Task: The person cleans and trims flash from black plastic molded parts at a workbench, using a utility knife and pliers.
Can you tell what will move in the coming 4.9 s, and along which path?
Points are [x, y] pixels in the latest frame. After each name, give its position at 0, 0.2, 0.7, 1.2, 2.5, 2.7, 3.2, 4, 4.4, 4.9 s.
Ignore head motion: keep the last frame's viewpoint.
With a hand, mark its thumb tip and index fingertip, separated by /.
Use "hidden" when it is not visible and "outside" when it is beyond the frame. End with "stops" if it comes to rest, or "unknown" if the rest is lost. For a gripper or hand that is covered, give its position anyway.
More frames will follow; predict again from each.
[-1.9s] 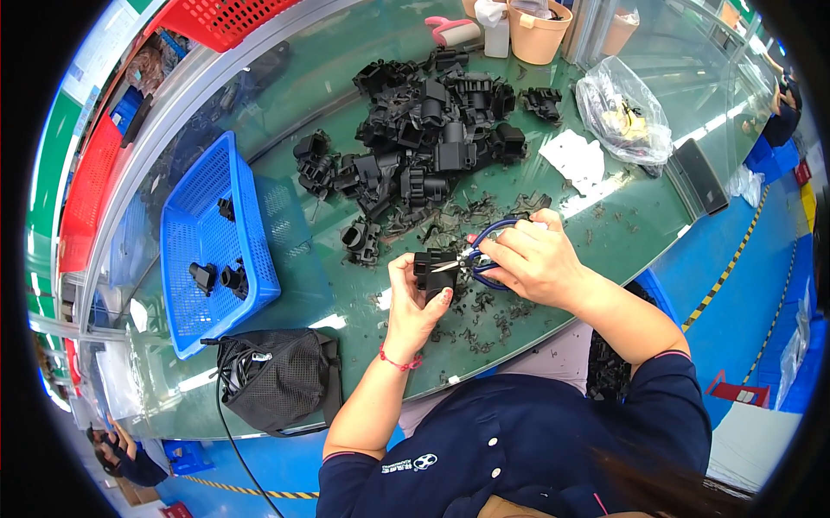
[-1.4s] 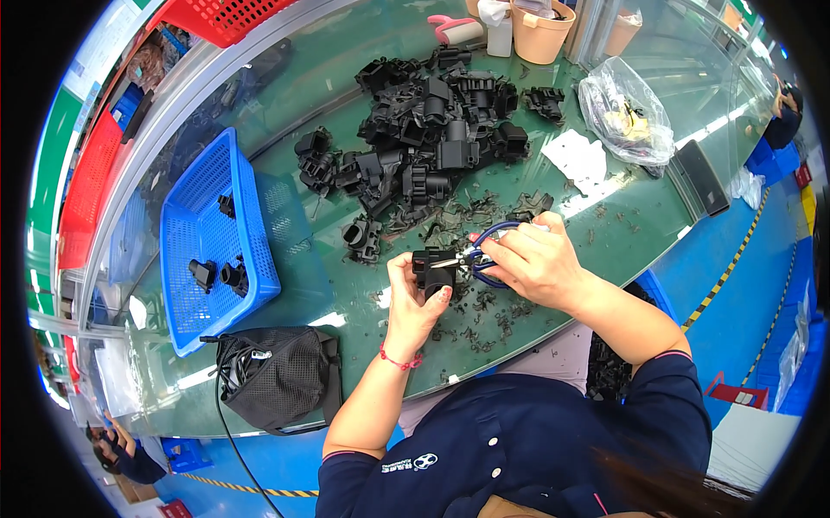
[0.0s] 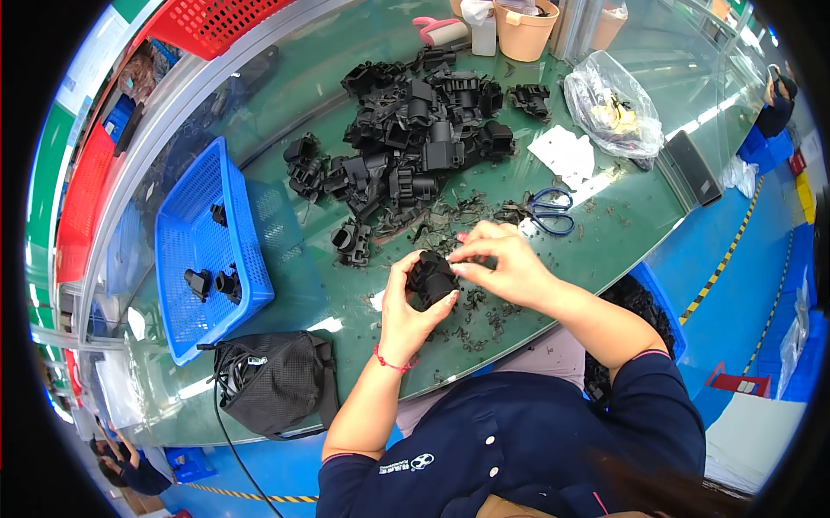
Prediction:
black plastic molded part: [432, 278] [431, 282] [418, 277] [417, 267] [421, 269] [420, 268] [413, 264] [415, 267] [425, 271] [405, 274]
left hand: [457, 295]/[422, 255] [467, 310]/[415, 253] [445, 290]/[397, 249] [388, 274]/[403, 250] [437, 286]/[408, 248] [437, 286]/[411, 249] [399, 280]/[395, 245] [434, 285]/[401, 257] [445, 289]/[417, 260] [364, 262]/[398, 252]
right hand: [458, 274]/[454, 260] [444, 276]/[442, 263] [424, 266]/[421, 261] [437, 242]/[445, 244] [441, 270]/[440, 263] [445, 263]/[443, 259] [438, 267]/[441, 260] [443, 260]/[444, 255] [442, 265]/[441, 261] [450, 254]/[452, 249]

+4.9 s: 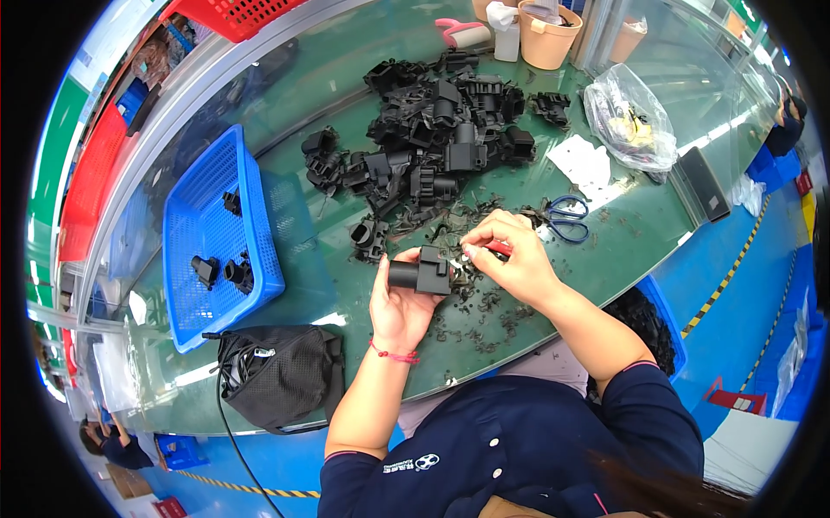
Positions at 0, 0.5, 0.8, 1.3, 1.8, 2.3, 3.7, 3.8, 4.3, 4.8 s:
red utility knife: [501, 249] [501, 249] [501, 249] [501, 249] [501, 249] [501, 249] [501, 249] [507, 253] [530, 204] [478, 221]
black plastic molded part: [421, 272] [426, 269] [435, 264] [451, 263] [395, 242] [417, 272] [217, 234] stops
black plastic molded part: [368, 238] [368, 238] [368, 238] [368, 238] [368, 238] [368, 238] [370, 236] [373, 237] [432, 263] [429, 284]
left hand: [381, 257]/[417, 249] [382, 259]/[416, 249] [450, 285]/[425, 253] [466, 289]/[448, 263] [360, 246]/[406, 230] [398, 268]/[437, 258] [385, 239]/[360, 220] [387, 242]/[370, 223] [421, 263]/[420, 243] [416, 263]/[431, 254]
right hand: [470, 254]/[471, 249] [455, 269]/[455, 261] [457, 265]/[456, 255] [470, 258]/[470, 254] [481, 261]/[487, 260] [454, 324]/[441, 250] [553, 232]/[554, 226] [532, 251]/[538, 243] [523, 231]/[527, 224] [450, 246]/[441, 237]

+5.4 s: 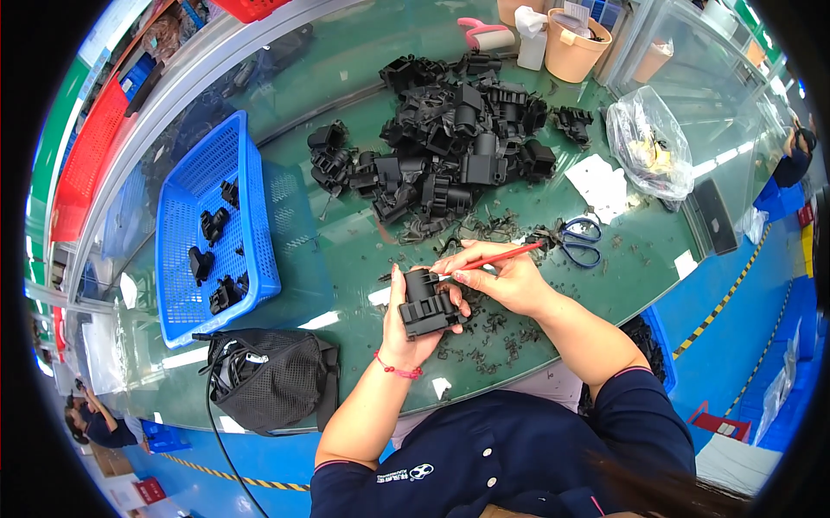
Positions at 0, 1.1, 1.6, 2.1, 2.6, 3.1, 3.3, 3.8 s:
red utility knife: [494, 258] [490, 261] [518, 238] [530, 246] [515, 262] [549, 232] [520, 245] [502, 257]
black plastic molded part: [427, 304] [392, 268] [426, 268] [417, 276] [418, 275] [426, 279] [449, 286] [454, 293]
left hand: [389, 267]/[440, 271] [391, 275]/[384, 246] [431, 289]/[382, 234] [433, 311]/[390, 237] [434, 310]/[390, 239] [441, 313]/[402, 242] [459, 323]/[427, 248] [463, 327]/[437, 253]
right hand: [458, 277]/[452, 271] [453, 280]/[438, 275] [472, 254]/[461, 247] [472, 262]/[462, 249] [459, 276]/[452, 265] [485, 232]/[481, 225] [465, 262]/[457, 255] [454, 271]/[445, 264]

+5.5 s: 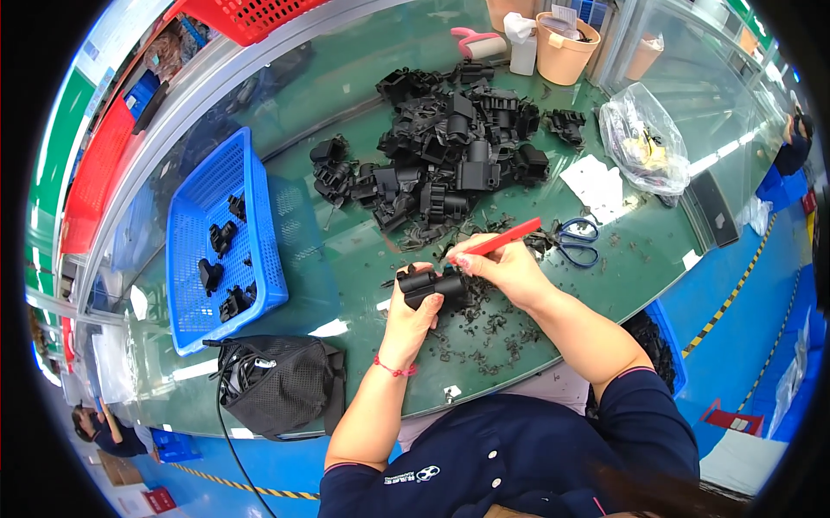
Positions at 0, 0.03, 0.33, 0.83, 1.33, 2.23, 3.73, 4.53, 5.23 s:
red utility knife: [497, 241] [495, 242] [492, 247] [479, 274] [577, 207] [525, 218] [539, 209] [497, 247] [493, 273]
black plastic molded part: [432, 287] [432, 287] [435, 286] [438, 289] [439, 286] [409, 270] [416, 267] [444, 280] [454, 284]
left hand: [438, 293]/[426, 266] [440, 291]/[427, 267] [449, 294]/[429, 270] [453, 290]/[431, 269] [450, 296]/[432, 269] [373, 267]/[390, 254] [402, 276]/[405, 255] [420, 283]/[432, 251] [432, 289]/[437, 262]
right hand: [460, 260]/[452, 255] [457, 265]/[450, 260] [454, 270]/[447, 266] [454, 276]/[449, 269] [535, 191]/[529, 182] [490, 232]/[486, 225] [500, 225]/[491, 221] [460, 268]/[449, 264] [462, 259]/[458, 250]

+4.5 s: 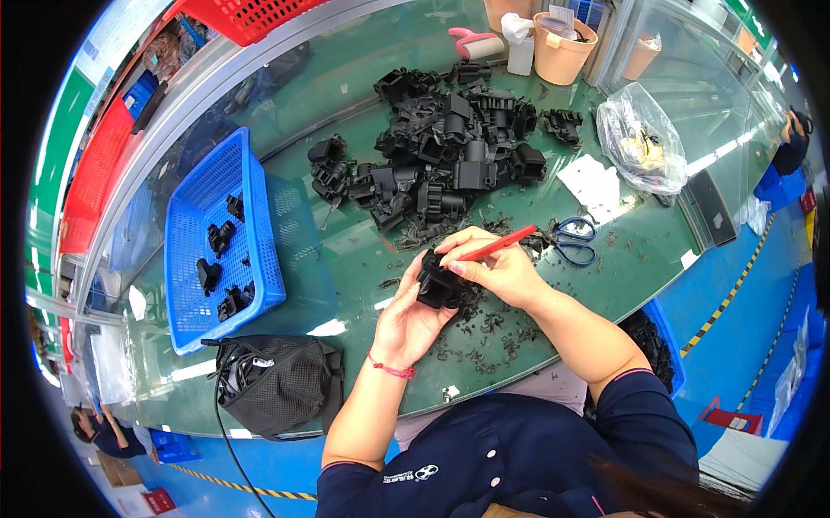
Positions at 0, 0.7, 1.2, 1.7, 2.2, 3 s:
red utility knife: [493, 246] [489, 273] [524, 218] [490, 250] [518, 240] [477, 268]
left hand: [416, 283]/[428, 251] [428, 288]/[433, 261] [401, 278]/[419, 255] [398, 275]/[421, 260] [417, 281]/[426, 264] [427, 286]/[408, 250]
right hand: [455, 268]/[445, 264] [458, 259]/[454, 249] [485, 225]/[479, 220] [453, 270]/[445, 265] [479, 230]/[472, 225] [457, 276]/[452, 272]

